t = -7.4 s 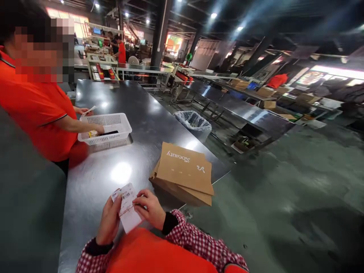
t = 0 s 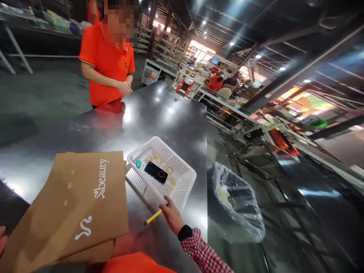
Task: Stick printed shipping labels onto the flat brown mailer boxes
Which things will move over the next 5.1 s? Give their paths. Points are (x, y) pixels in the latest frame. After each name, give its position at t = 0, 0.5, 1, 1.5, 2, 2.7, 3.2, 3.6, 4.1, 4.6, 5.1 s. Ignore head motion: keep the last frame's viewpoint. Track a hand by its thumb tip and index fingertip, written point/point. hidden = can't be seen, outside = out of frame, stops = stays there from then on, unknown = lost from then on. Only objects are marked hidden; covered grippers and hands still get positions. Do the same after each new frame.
stack of folded shipping labels: hidden (26, 267) (96, 179) (89, 173) (92, 173) (96, 168) stops
yellow pen: (154, 217) (174, 141) (155, 209) (113, 193) (121, 182) (110, 178) (105, 182) (105, 183) (106, 182) stops
white plastic basket: (162, 173) (147, 127) stops
right hand: (165, 207)/(159, 205) (162, 151)/(158, 150) (137, 198)/(132, 194) (99, 185)/(99, 184) (104, 174)/(106, 174) (100, 172)/(98, 176) (95, 175)/(93, 178) (94, 175)/(92, 180) (95, 175)/(93, 180) (95, 175)/(93, 180) (98, 174)/(96, 178)

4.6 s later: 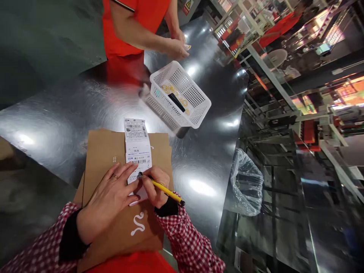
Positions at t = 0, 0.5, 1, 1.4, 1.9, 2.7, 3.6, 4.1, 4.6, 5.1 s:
stack of folded shipping labels: (138, 158) (138, 157) (138, 157) (138, 157) (138, 157) (138, 158) (142, 178) (151, 185) (154, 187) (155, 160)
yellow pen: (163, 189) (165, 187) (165, 187) (165, 187) (165, 187) (167, 188) (205, 215) (209, 197) (226, 220) outside
left hand: (138, 191)/(142, 180) (137, 190)/(143, 179) (135, 189)/(143, 179) (136, 190)/(143, 180) (136, 190)/(144, 178) (136, 191)/(143, 178) (142, 175)/(139, 161) (175, 206)/(169, 194) (181, 190)/(161, 193) (162, 198)/(165, 179)
right hand: (145, 176)/(142, 180) (149, 174)/(145, 177) (149, 173)/(145, 178) (148, 174)/(145, 178) (148, 174)/(145, 179) (152, 173)/(150, 179) (162, 175)/(166, 163) (164, 176)/(158, 170) (174, 161)/(172, 164) (238, 172)/(233, 179)

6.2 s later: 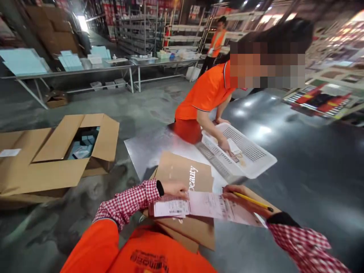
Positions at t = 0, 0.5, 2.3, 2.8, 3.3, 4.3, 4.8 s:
stack of folded shipping labels: (171, 208) (167, 207) (166, 206) (166, 206) (165, 212) outside outside
strip of shipping labels: (219, 207) (211, 209) hidden (142, 225) (144, 221) hidden hidden
yellow pen: (253, 202) (241, 208) (251, 156) (243, 157) stops
flat brown mailer box: (184, 193) (184, 193) (184, 193) (184, 193) (184, 193) (184, 193) (208, 216)
stack of flat brown mailer boxes: (182, 237) (182, 237) (182, 237) (182, 237) (182, 237) (182, 237) (195, 250)
left hand: (190, 200)/(184, 199) (190, 192)/(180, 197) unknown
right hand: (221, 194)/(229, 201) (223, 200)/(225, 204) (273, 155)/(271, 150) (198, 226)/(195, 210) (173, 219)/(172, 205) outside/(232, 270) unknown

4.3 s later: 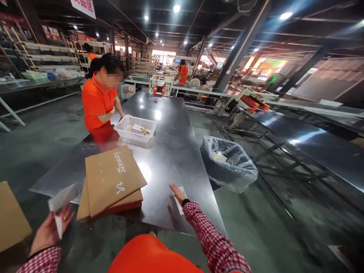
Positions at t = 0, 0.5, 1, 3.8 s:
strip of shipping labels: hidden hidden (107, 192) (142, 212)
flat brown mailer box: (113, 178) (133, 173) (152, 167) (144, 172)
stack of flat brown mailer boxes: (113, 203) (131, 185) (145, 173) (145, 173)

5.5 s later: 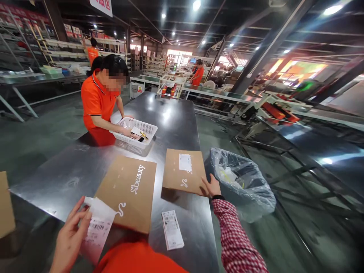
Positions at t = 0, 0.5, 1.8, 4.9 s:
strip of shipping labels: (97, 227) (110, 235) (96, 221) (173, 192)
single white shipping label: (185, 162) (179, 168) stops
left hand: (90, 215)/(91, 217) (103, 227)/(102, 231) (92, 207)/(98, 205) (166, 179)/(162, 184)
right hand: (202, 173)/(204, 173) (119, 231)/(115, 227) (102, 226)/(110, 222) (205, 169)/(203, 171)

